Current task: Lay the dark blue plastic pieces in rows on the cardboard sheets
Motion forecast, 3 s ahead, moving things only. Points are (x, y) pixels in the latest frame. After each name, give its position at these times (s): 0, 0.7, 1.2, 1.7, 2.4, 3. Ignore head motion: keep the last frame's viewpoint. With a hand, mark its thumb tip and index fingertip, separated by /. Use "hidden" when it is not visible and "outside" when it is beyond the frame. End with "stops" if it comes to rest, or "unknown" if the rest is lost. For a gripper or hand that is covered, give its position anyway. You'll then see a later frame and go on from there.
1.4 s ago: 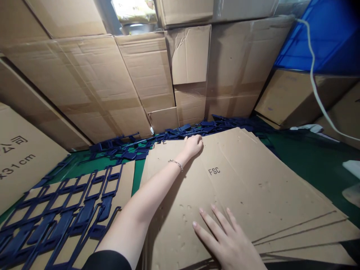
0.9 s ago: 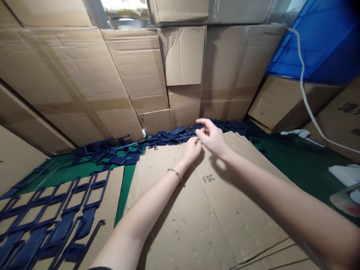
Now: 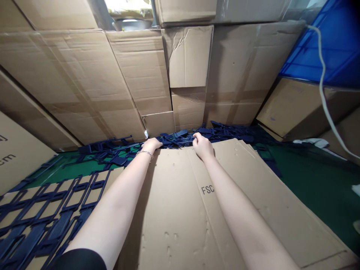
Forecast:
dark blue plastic piece: hidden (169, 152) (171, 172) (171, 176) stops
left hand: (163, 143)/(157, 142) (153, 157)/(167, 144) (171, 158)/(172, 149) (172, 168)/(172, 155) (124, 173)/(122, 164) (124, 178)/(126, 169)

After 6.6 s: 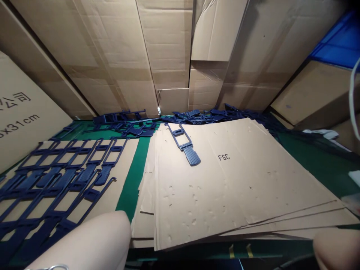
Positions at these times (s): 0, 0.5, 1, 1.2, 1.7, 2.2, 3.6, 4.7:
dark blue plastic piece: (184, 145) (184, 145) (184, 145) (184, 146) (182, 148) (180, 149) (178, 149) (177, 148)
dark blue plastic piece: hidden hidden hidden hidden hidden (194, 116) hidden (198, 144)
dark blue plastic piece: hidden hidden hidden hidden hidden (181, 107) hidden (163, 116)

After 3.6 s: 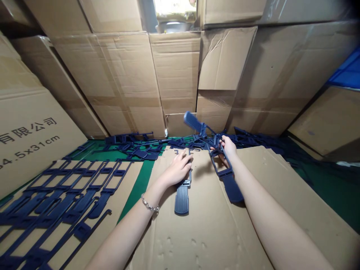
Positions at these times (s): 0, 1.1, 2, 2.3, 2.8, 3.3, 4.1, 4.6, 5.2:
dark blue plastic piece: (183, 182) (181, 183) (181, 183) (181, 183) (182, 185) (182, 187) (180, 198) (178, 193) (179, 193)
dark blue plastic piece: hidden (206, 178) (199, 182) (200, 184) (200, 184) (200, 184) (198, 193) (197, 191) (197, 191)
dark blue plastic piece: hidden (170, 142) (196, 136) (201, 141) (204, 141) (204, 141) (205, 142) (205, 116) (277, 206)
left hand: (191, 163)/(194, 157) (195, 169)/(194, 155) (195, 168)/(192, 163) (194, 170)/(192, 164) (199, 174)/(193, 159) (200, 178)/(188, 157) (196, 182)/(188, 163) (196, 184)/(189, 165) (195, 184)/(189, 167)

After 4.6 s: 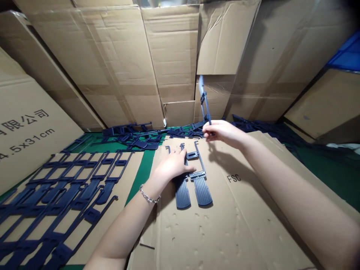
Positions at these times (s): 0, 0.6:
dark blue plastic piece: (204, 101) (272, 180)
right hand: (207, 131)/(206, 132) (250, 128)/(251, 132)

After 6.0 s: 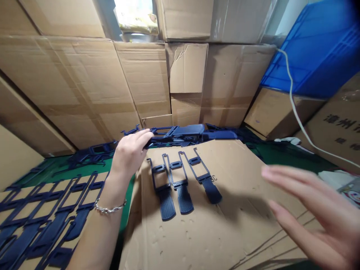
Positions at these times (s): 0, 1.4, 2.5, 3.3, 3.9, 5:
dark blue plastic piece: (205, 136) (237, 155) (222, 173) hidden hidden (220, 172)
dark blue plastic piece: (177, 135) (148, 132) (129, 141) (187, 146) (193, 154) (245, 155)
dark blue plastic piece: (172, 132) (150, 127) (52, 101) (135, 127) (143, 131) (129, 127)
dark blue plastic piece: (166, 140) (141, 135) (120, 140) (167, 151) (171, 157) (152, 153)
left hand: (147, 143)/(152, 135) (137, 142)/(133, 129) (120, 130)/(103, 122) (144, 134)/(143, 131) (151, 139)/(154, 134) (130, 134)/(136, 128)
right hand: (272, 207)/(261, 181) (242, 165)/(245, 153) (227, 182)/(226, 172) (201, 175)/(204, 167) (185, 167)/(189, 146) (230, 144)/(237, 143)

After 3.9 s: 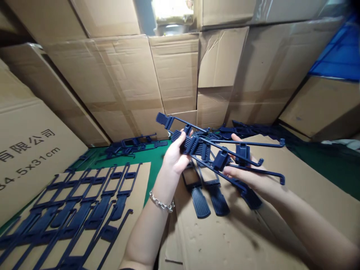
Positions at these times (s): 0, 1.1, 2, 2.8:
dark blue plastic piece: (233, 151) (287, 155) (265, 160) hidden
dark blue plastic piece: (177, 124) (164, 120) (157, 117) (154, 118)
dark blue plastic piece: (205, 152) (185, 147) (184, 146) (184, 144)
left hand: (186, 133)/(188, 128) (166, 127)/(169, 121) (165, 124)/(168, 120) (164, 123)/(169, 120)
right hand: (226, 164)/(227, 142) (270, 142)/(278, 141) (257, 152)/(266, 149) unknown

